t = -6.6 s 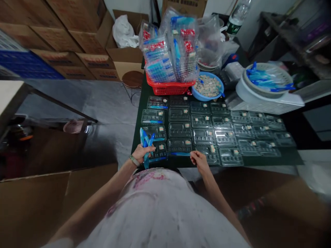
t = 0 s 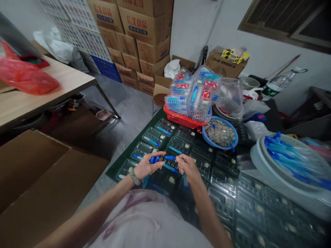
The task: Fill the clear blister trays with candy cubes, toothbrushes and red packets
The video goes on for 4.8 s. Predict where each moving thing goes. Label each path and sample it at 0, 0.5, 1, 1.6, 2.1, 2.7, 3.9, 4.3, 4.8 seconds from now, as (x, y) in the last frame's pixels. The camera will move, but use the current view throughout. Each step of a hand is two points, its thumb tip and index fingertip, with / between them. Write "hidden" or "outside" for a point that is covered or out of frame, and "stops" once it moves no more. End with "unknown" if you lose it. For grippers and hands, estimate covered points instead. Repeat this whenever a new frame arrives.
bunch of blue toothbrushes: (150, 167) (150, 168) (158, 172) (157, 169) (154, 168) (146, 161) (169, 161) hidden hidden
blue toothbrush: (173, 158) (179, 168) (181, 158) (175, 156) (170, 167) (180, 141) (184, 136) stops
blue toothbrush: hidden hidden hidden hidden hidden hidden (177, 151) (205, 147) (202, 151)
left hand: (165, 162)/(166, 154) (162, 158)/(162, 158) (171, 162)/(169, 162) (168, 156)/(165, 159) (166, 158)/(163, 162) (152, 144)/(153, 147) (168, 144)/(171, 146) (156, 151)/(160, 151) (156, 152)/(161, 153)
right hand: (177, 156)/(176, 162) (191, 148)/(188, 150) (199, 147)/(196, 147) (190, 149)/(184, 149) (173, 170)/(172, 176) (185, 143)/(184, 144) (180, 161)/(178, 163) (212, 154)/(211, 152) (207, 155)/(206, 153)

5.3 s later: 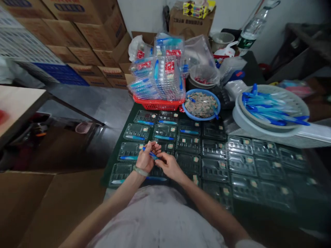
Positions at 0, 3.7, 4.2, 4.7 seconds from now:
blue toothbrush: (152, 155) hidden hidden (189, 147)
bunch of blue toothbrushes: hidden (294, 90) (241, 133) (187, 178)
left hand: (151, 141)/(155, 143) (287, 94)/(296, 89) (252, 131)/(257, 129) (197, 176)/(197, 175)

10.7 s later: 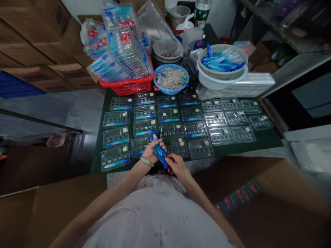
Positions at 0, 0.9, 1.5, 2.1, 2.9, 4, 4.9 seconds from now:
bunch of blue toothbrushes: (158, 149) (150, 146) (152, 148) (170, 143) (194, 136) (204, 126) hidden
blue toothbrush: (163, 161) (200, 154) (197, 155) (200, 153) (200, 153) hidden hidden
blue toothbrush: hidden hidden hidden (168, 156) (224, 138) stops
left hand: (161, 141)/(161, 140) (149, 136)/(151, 138) (153, 137)/(155, 139) unknown
right hand: (165, 158)/(166, 161) (210, 158)/(208, 157) (199, 151)/(198, 148) (178, 163)/(178, 162) (232, 138)/(229, 137) (227, 121)/(225, 121) (230, 111)/(227, 112)

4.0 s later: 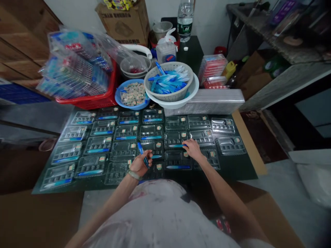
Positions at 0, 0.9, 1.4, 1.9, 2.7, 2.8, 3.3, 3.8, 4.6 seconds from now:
blue toothbrush: hidden (173, 136) (175, 125) stops
bunch of blue toothbrushes: hidden hidden hidden hidden (167, 65) (163, 48) (175, 95) (176, 139) (175, 145)
left hand: (149, 151)/(151, 151) (164, 142)/(163, 140) (143, 126)/(142, 127) (158, 81)/(163, 70) (166, 69)/(171, 68) (165, 56)/(168, 53) (179, 86)/(177, 78) (182, 128)/(180, 127) (177, 136)/(177, 134)
right hand: (184, 146)/(182, 146) (181, 138)/(180, 137) (184, 128)/(182, 127) (184, 136)/(182, 135) (189, 141)/(187, 140) (189, 140)/(187, 138) (196, 114)/(186, 113) (187, 140)/(183, 140) (204, 132)/(200, 135)

